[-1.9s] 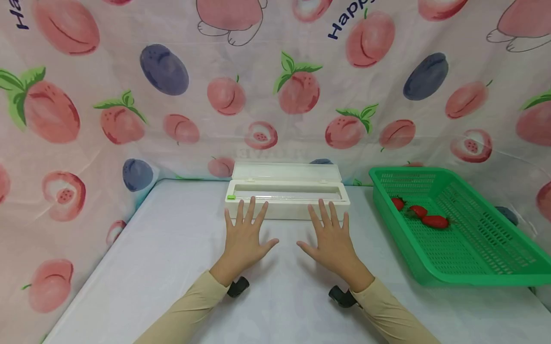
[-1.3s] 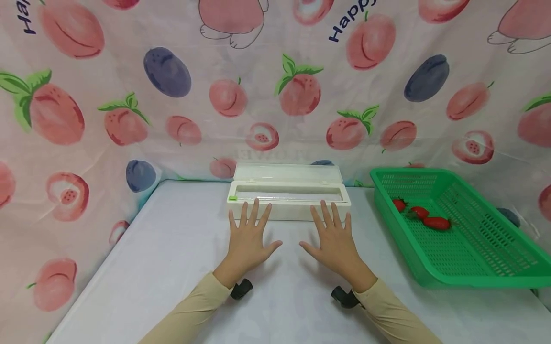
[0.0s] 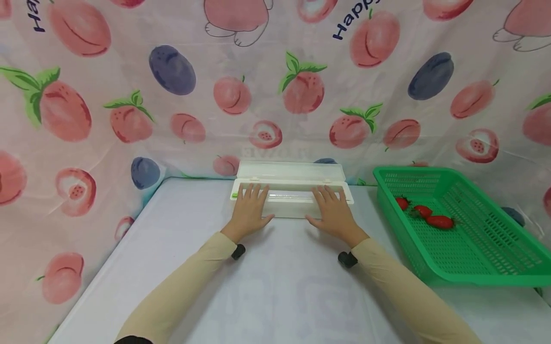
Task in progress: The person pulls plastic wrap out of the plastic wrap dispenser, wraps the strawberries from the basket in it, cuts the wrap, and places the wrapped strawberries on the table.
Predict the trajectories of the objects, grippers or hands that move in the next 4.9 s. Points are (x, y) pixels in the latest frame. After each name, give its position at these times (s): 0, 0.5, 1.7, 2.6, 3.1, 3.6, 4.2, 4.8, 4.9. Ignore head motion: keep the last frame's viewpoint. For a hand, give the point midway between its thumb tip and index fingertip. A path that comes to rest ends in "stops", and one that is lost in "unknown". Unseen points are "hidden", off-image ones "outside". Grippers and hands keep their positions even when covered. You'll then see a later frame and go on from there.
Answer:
left hand: (273, 201) (269, 202) (274, 199) (268, 193) (256, 192) (247, 190) (245, 186) stops
right hand: (311, 202) (312, 204) (316, 200) (335, 192) (339, 195) (342, 194) (345, 189) (349, 186) (350, 185)

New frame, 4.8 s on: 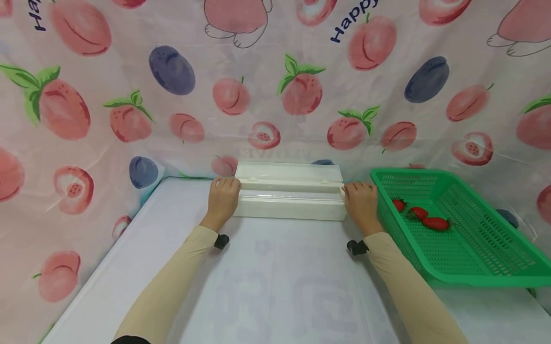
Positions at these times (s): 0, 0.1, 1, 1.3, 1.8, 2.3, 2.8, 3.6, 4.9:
clear plastic wrap: (291, 193) (292, 193) (292, 189) (293, 188) (293, 187) (293, 187) (294, 187) (294, 187) (292, 231)
left hand: (240, 185) (240, 184) (239, 176) (238, 174) (236, 172) (234, 169) (233, 167) (231, 165) (235, 253)
right hand: (347, 187) (347, 186) (352, 176) (353, 174) (356, 171) (359, 169) (363, 167) (368, 163) (360, 250)

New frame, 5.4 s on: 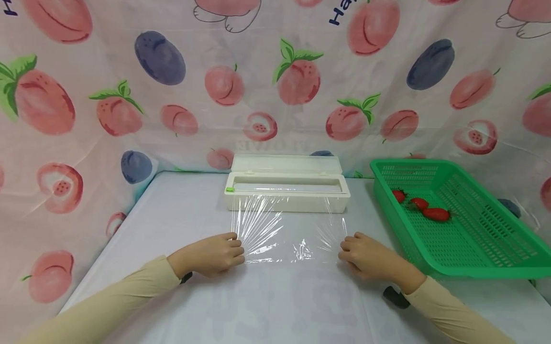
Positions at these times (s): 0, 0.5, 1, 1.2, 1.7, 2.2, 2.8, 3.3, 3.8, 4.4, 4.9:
left hand: (234, 260) (237, 261) (247, 249) (247, 251) (241, 207) (234, 191) stops
right hand: (350, 261) (347, 264) (339, 252) (338, 254) (329, 225) (335, 176) (375, 167) (410, 184) (425, 192) (443, 188) unknown

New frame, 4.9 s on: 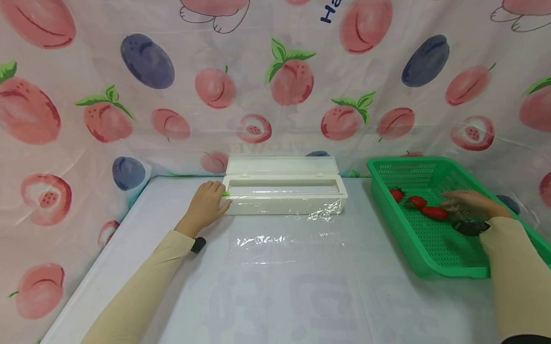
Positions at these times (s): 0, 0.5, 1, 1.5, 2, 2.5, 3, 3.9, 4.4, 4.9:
large red strawberry: (435, 213) (429, 216) (422, 216) (413, 215) (408, 212) hidden hidden (407, 212) hidden hidden

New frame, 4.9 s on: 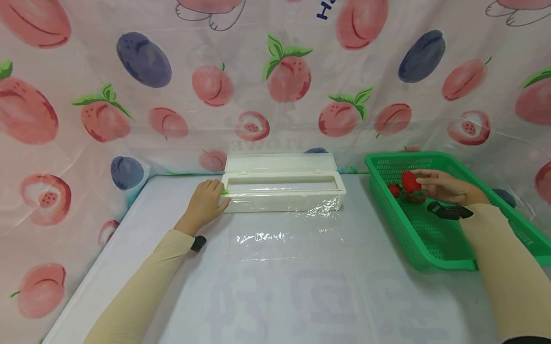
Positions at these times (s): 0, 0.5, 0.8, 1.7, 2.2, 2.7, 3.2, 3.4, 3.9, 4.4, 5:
large red strawberry: hidden (403, 173) (390, 169) (321, 201) (292, 229) (284, 241) stops
left hand: (228, 195) (228, 195) (228, 195) (227, 194) (227, 194) (227, 195) (227, 194) (227, 194) (227, 195) (231, 191) (268, 245)

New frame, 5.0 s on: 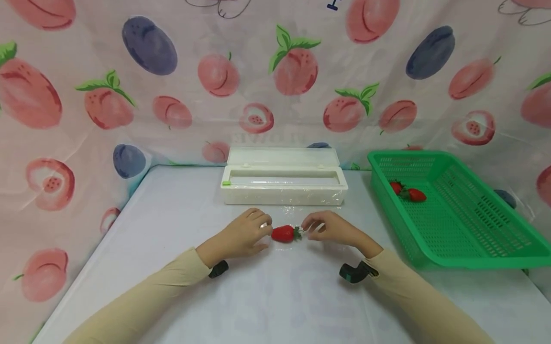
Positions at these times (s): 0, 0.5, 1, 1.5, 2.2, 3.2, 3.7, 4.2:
clear plastic wrap: (285, 221) (286, 221) (286, 221) (286, 219) (286, 217) (286, 212) (287, 209) (288, 207)
large red strawberry: (283, 233) (283, 233) (283, 233) (283, 233) (284, 233) (283, 226) (283, 222) (288, 222)
left hand: (270, 238) (272, 245) (271, 243) (270, 235) (270, 232) (269, 215) (267, 213) (283, 216)
right hand: (306, 233) (312, 247) (313, 251) (311, 251) (312, 245) (309, 224) stops

